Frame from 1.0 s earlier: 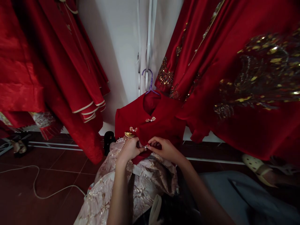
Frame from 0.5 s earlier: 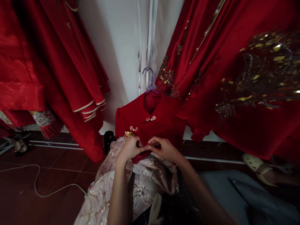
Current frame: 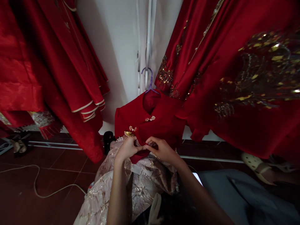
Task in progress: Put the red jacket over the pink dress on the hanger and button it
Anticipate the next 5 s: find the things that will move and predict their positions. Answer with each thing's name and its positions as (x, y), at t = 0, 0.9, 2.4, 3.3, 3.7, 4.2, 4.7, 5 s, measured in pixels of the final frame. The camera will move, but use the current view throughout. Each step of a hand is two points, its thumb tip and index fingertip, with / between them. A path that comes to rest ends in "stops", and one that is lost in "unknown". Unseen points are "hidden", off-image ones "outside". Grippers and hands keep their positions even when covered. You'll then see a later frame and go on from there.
red jacket with flower clasps: (150, 125) (149, 125) (156, 130) (132, 129) (121, 139) stops
pink brocade dress: (138, 182) (138, 182) (138, 182) (138, 182) (148, 167) (146, 163) (145, 169) (150, 168)
left hand: (147, 148)/(140, 148) (133, 130)/(136, 130) (153, 119)/(155, 117) (115, 109)/(114, 112) (120, 122)/(118, 114) (125, 108)/(124, 110) (137, 121)/(135, 123) (155, 128)/(154, 126)
right hand: (147, 148)/(146, 146) (148, 150)/(147, 148) (157, 111)/(158, 107) (170, 105)/(175, 111) (181, 110)/(182, 113) (188, 104)/(186, 105) (186, 123)/(184, 124) (188, 113)/(185, 112)

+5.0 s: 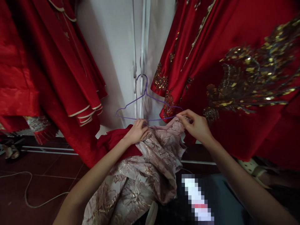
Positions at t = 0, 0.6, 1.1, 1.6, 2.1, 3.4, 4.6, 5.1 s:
red jacket with flower clasps: (115, 141) (115, 141) (115, 141) (115, 141) (115, 141) (116, 146) (125, 137) (121, 135)
left hand: (149, 132)/(148, 130) (146, 137)/(145, 135) (145, 137)/(144, 135) (165, 142)/(165, 144) (116, 123)/(116, 126) (115, 122)/(114, 119) (139, 108)/(136, 109) (133, 110)/(128, 110)
right hand: (179, 117)/(177, 116) (194, 111)/(194, 110) (191, 109)/(189, 108) (173, 102)/(171, 103) (173, 101)/(173, 103) (171, 103)/(173, 105) (155, 112)/(158, 111) (142, 115)/(140, 117)

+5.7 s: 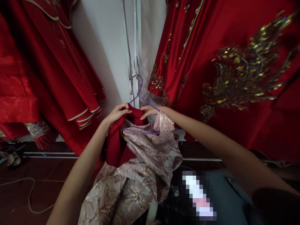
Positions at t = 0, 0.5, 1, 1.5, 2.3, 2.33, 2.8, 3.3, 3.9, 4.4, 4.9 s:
red jacket with flower clasps: (118, 136) (125, 131) (125, 132) (137, 119) (143, 119) (143, 119) (146, 120) (144, 129) (144, 126) stops
left hand: (131, 112)/(127, 112) (131, 109)/(126, 110) (131, 110)/(127, 110) (127, 110)/(124, 111) (129, 112)/(126, 112) (129, 112)/(126, 113) (127, 118)/(124, 117) (136, 122)/(136, 118) (137, 131)/(134, 126) (137, 132)/(136, 127) (141, 130)/(141, 129)
right hand: (142, 120)/(140, 117) (158, 102)/(156, 98) (188, 106)/(185, 103) (185, 112)/(185, 110) (160, 114)/(165, 117) (158, 113)/(163, 118) (146, 123)/(150, 123) (145, 125)/(145, 124) (146, 132)/(145, 128) (143, 129)/(141, 126) (145, 127)/(142, 123)

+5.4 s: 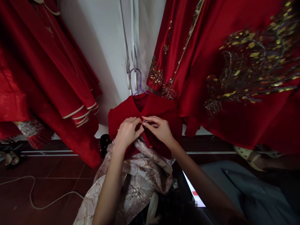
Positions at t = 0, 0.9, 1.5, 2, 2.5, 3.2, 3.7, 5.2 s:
red jacket with flower clasps: (145, 122) (146, 125) (146, 126) (147, 129) (146, 128) (145, 128) (143, 127) (142, 126)
left hand: (142, 127)/(143, 126) (142, 133)/(145, 127) (136, 147)/(133, 148) (157, 150)/(158, 144) (148, 146)/(148, 143) (143, 140)/(145, 137) (126, 137)/(124, 130) (126, 135)/(126, 132)
right hand: (146, 125)/(143, 118) (159, 132)/(158, 125) (177, 129)/(176, 125) (169, 130)/(171, 129) (147, 143)/(146, 138) (146, 141)/(145, 140) (163, 124)/(163, 121) (129, 130)/(128, 128)

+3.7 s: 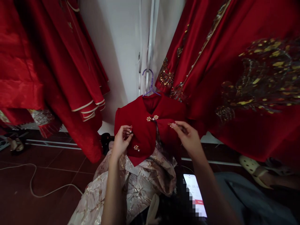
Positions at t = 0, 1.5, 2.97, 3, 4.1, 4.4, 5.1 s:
left hand: (132, 135)/(130, 129) (132, 133)/(132, 131) (136, 150)/(137, 149) (136, 150)/(136, 150) (135, 149)/(134, 152) (134, 150)/(134, 152) (134, 149)/(136, 149)
right hand: (172, 126)/(172, 124) (136, 129)/(135, 127) (142, 146)/(141, 142) (141, 147)/(140, 143) (139, 149)/(140, 146) stops

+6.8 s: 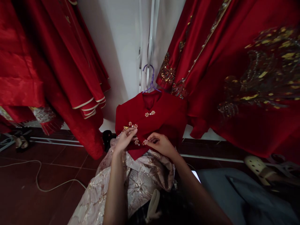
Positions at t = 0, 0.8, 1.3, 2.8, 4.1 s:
red jacket with flower clasps: (150, 123) (151, 123) (153, 125) (153, 109) (121, 144)
pink brocade dress: (137, 179) (137, 179) (137, 179) (137, 179) (145, 162)
left hand: (138, 131)/(137, 131) (137, 123)/(141, 122) (155, 119)/(154, 116) (123, 108)/(121, 102) (119, 115)/(118, 118)
right hand: (147, 143)/(148, 142) (149, 149)/(150, 147) (168, 155)/(168, 153) (167, 107)/(175, 107) (197, 111)/(196, 113)

